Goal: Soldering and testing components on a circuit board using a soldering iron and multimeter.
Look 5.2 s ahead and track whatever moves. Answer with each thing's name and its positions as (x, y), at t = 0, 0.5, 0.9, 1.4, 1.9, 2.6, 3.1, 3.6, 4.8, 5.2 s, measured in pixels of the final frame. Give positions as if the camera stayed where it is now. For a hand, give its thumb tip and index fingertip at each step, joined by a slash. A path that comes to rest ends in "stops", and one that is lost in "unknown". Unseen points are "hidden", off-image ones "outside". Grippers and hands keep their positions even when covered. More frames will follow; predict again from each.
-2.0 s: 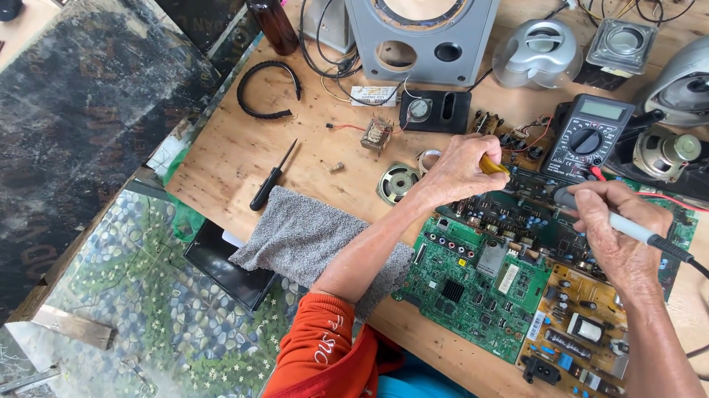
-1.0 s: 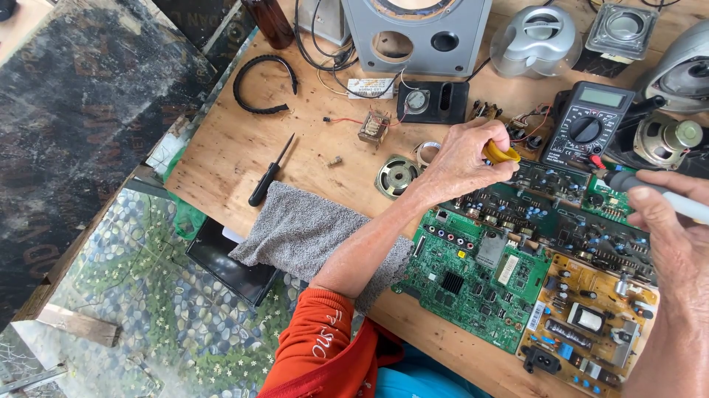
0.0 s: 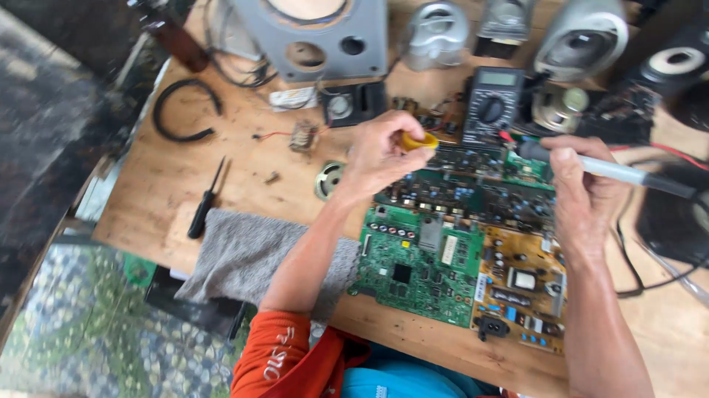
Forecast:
yellow solder wire spool: (419, 142) (456, 164) (465, 179) (449, 205) (423, 222) (391, 169) (389, 166) (405, 165) (411, 169) (411, 170)
grey corded soldering iron: (580, 164) (578, 196) (573, 210) (551, 221) (515, 229) (643, 184) (550, 132) (529, 140) (519, 144) (519, 147)
left hand: (429, 152)/(422, 143) (463, 184)/(458, 162) (473, 200)/(466, 178) (452, 223)/(443, 210) (420, 235)/(416, 225) (387, 184)/(385, 173) (396, 177)/(389, 166) (406, 182)/(403, 155) (415, 184)/(409, 160) (414, 185)/(408, 162)
right hand: (564, 147)/(550, 144) (533, 168)/(532, 159) (512, 181)/(519, 179) (501, 188)/(503, 193) (477, 200)/(474, 207) (591, 155)/(597, 159) (547, 115)/(513, 123) (499, 140)/(504, 131) (491, 141)/(493, 137) (491, 145)/(494, 141)

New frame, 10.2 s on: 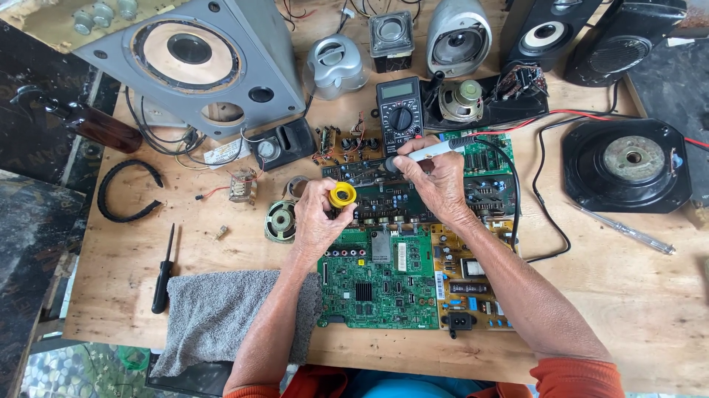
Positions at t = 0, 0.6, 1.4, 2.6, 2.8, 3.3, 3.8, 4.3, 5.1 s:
grey corded soldering iron: (423, 153) (424, 152) (429, 149) (425, 154) (425, 153) (423, 155) (424, 155) (430, 156) (450, 136)
left hand: (351, 206)/(331, 188) (351, 206)/(332, 189) (350, 206)/(333, 187) (352, 204)/(340, 200) stops
right hand: (396, 158)/(401, 153) (397, 157)/(402, 152) (403, 152)/(408, 149) (397, 156)/(403, 151) (397, 156)/(404, 151) (395, 158)/(401, 153) (396, 157)/(401, 153) (399, 157)/(404, 152) (424, 139)/(422, 138)

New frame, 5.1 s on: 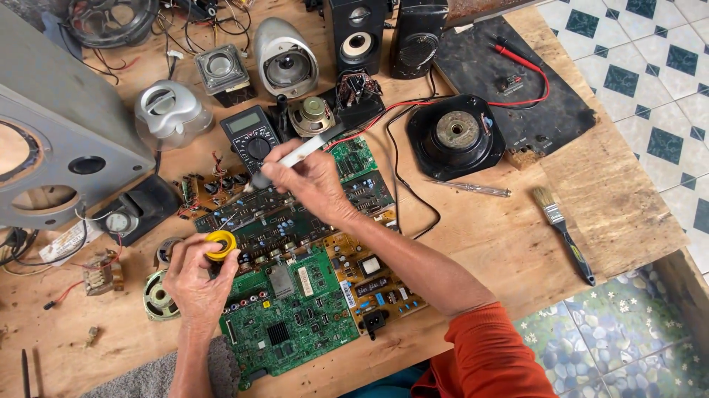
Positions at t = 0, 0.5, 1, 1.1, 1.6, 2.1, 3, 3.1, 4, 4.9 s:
yellow solder wire spool: (219, 245) (217, 242) (302, 201) (303, 199) (302, 197) (306, 197) stops
grey corded soldering iron: (290, 158) (372, 136) (391, 143) stops
left hand: (232, 246)/(218, 249) (230, 246)/(217, 247) (307, 217)/(297, 189) (307, 216)/(296, 186) (307, 214)/(297, 184) (310, 211)/(303, 186) stops
right hand: (266, 168)/(265, 168) (344, 136)/(348, 133) (369, 142)/(372, 143) (368, 143)/(373, 143) (360, 146)/(364, 146) stops

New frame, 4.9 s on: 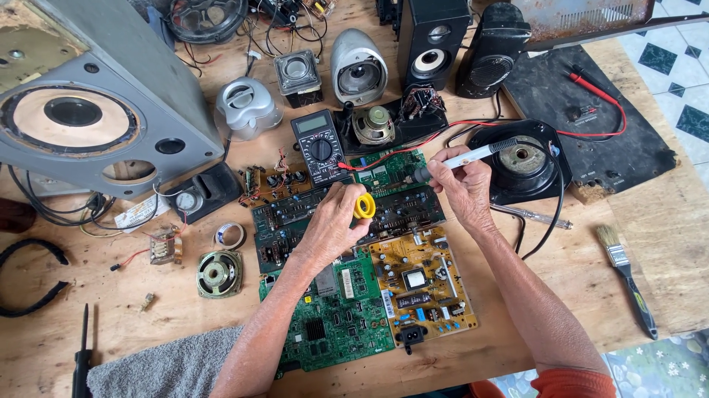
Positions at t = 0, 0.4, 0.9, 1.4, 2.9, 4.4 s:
grey corded soldering iron: (453, 163) (452, 164) (458, 161) (487, 167) (426, 208) (474, 190)
left hand: (365, 220)/(365, 195) (365, 220)/(366, 197) (365, 217)/(365, 201) (364, 210)/(350, 200) (371, 231)/(361, 214) (386, 216)/(372, 208)
right hand: (428, 161)/(433, 162) (429, 161)/(433, 162) (436, 157)/(440, 158) (506, 137)/(466, 169) (413, 204)/(417, 206) (458, 190)/(457, 184)

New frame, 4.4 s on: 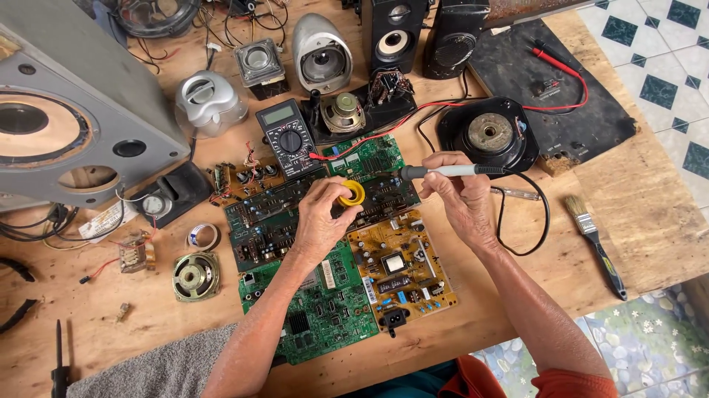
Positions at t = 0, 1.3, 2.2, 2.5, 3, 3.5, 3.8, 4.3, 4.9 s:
yellow solder wire spool: (350, 193) (350, 204) (359, 209) (359, 210) (353, 199) (337, 185) stops
grey corded soldering iron: (443, 171) (429, 189) (433, 194) (435, 203) (490, 191) (479, 189) (466, 207) (461, 211) (445, 196)
left hand: (362, 205)/(347, 198) (352, 214)/(341, 204) (354, 215)/(350, 208) (349, 220)/(348, 211) (357, 210)/(347, 199) (346, 193)/(335, 187) (348, 193)/(336, 186) (349, 196)/(335, 189) (348, 202)/(334, 193)
right hand: (427, 173)/(426, 166) (394, 185)/(391, 183) (402, 180)/(409, 191) (409, 182)/(417, 196) (456, 155)/(442, 179) (449, 166)/(437, 171) (423, 199)/(435, 204) (414, 209)/(439, 220) (418, 202)/(418, 187)

